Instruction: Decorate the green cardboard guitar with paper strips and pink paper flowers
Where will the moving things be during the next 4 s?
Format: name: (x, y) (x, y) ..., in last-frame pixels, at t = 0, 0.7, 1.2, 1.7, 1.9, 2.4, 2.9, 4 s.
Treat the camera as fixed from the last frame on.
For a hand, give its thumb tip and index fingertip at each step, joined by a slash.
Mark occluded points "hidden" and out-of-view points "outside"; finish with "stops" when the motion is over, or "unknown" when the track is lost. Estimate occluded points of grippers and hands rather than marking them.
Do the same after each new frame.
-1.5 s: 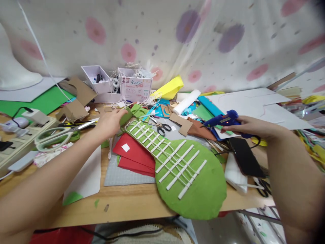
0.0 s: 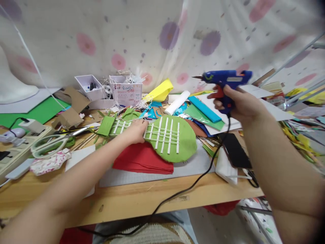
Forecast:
blue hot glue gun: (225, 81) (138, 108) (140, 110) (140, 110) (136, 111) (151, 97) (168, 94) (145, 108)
left hand: (142, 140)/(148, 126) (121, 131)/(121, 124) (111, 131)/(105, 123) (103, 128)/(97, 127) (104, 129)/(106, 129) (113, 137)/(113, 143) (110, 132)/(109, 134) (116, 128)/(109, 135)
right hand: (207, 89)/(204, 96) (131, 108)/(136, 111) (135, 111)/(138, 113) (134, 112)/(137, 114) (131, 114)/(134, 115) (141, 100)/(145, 103) (160, 96)/(163, 100) (140, 109)/(143, 115)

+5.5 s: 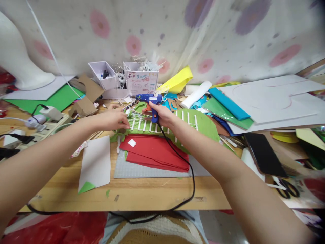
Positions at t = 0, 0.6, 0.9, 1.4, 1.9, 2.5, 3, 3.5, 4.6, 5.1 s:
blue hot glue gun: (152, 100) (151, 101) (150, 102) (142, 108) (136, 112) (135, 113) (137, 111) (159, 100) (176, 97) (179, 96)
left hand: (128, 126)/(126, 130) (126, 125)/(120, 128) (126, 126)/(121, 129) (122, 128)/(120, 130) (122, 129)/(121, 130) (122, 129)/(121, 130) (125, 124)/(121, 128) (125, 124)/(121, 126) (127, 123)/(120, 122) (122, 124)/(116, 121)
right hand: (147, 100)/(147, 105) (145, 102)/(147, 105) (144, 105)/(147, 107) (139, 118)/(145, 116) (132, 123)/(141, 119) (131, 122)/(142, 121) (134, 120)/(141, 119) (151, 101)/(155, 109) (171, 96)/(169, 106) (176, 95)/(172, 104)

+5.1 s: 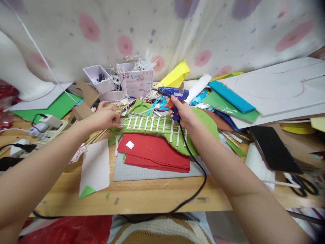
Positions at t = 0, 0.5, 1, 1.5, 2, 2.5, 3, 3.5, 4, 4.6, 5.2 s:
blue hot glue gun: (174, 94) (186, 86) (187, 86) (180, 93) (175, 93) (173, 94) (193, 94) (189, 95) (180, 99) stops
right hand: (170, 93)/(168, 103) (179, 83)/(178, 95) (182, 83)/(179, 94) (176, 90)/(176, 100) (170, 93)/(171, 101) (167, 99)/(173, 102) (190, 101)/(191, 99) (186, 102)/(187, 98) (186, 96)/(195, 85) (135, 127)/(124, 124) (132, 129)/(123, 127)

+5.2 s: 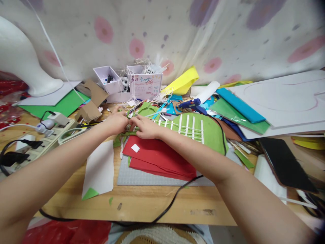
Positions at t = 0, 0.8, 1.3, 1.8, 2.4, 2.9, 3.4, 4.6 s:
left hand: (123, 127)/(123, 129) (121, 132)/(121, 130) (122, 139)/(124, 133) (121, 145)/(120, 130) (122, 143)/(113, 120) (122, 142)/(125, 128) (122, 140)/(128, 125) (122, 142)/(121, 121)

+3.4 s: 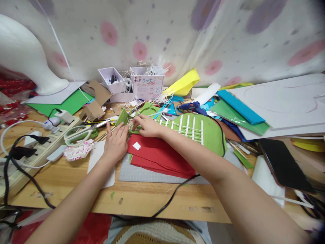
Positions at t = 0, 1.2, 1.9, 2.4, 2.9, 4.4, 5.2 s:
left hand: (124, 138)/(130, 123) (124, 140)/(124, 120) (125, 140)/(125, 121) (124, 140)/(124, 122) (124, 140)/(125, 122) (125, 136)/(132, 126) (124, 137)/(129, 124)
right hand: (142, 130)/(133, 127) (142, 130)/(132, 126) (189, 116)/(182, 115) (182, 119)/(180, 118) (157, 121)/(151, 119) (141, 121)/(135, 119) (129, 122)/(133, 123)

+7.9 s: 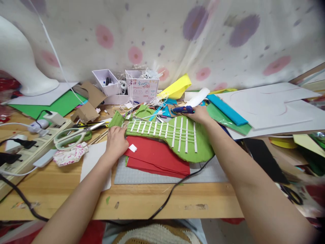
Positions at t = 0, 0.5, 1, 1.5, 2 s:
blue hot glue gun: (184, 110) (194, 92) (136, 109) (134, 111) (132, 111)
right hand: (183, 114)/(189, 113) (192, 98)/(191, 96) (138, 114)/(142, 114) (134, 117)/(140, 116) (132, 118)/(139, 115)

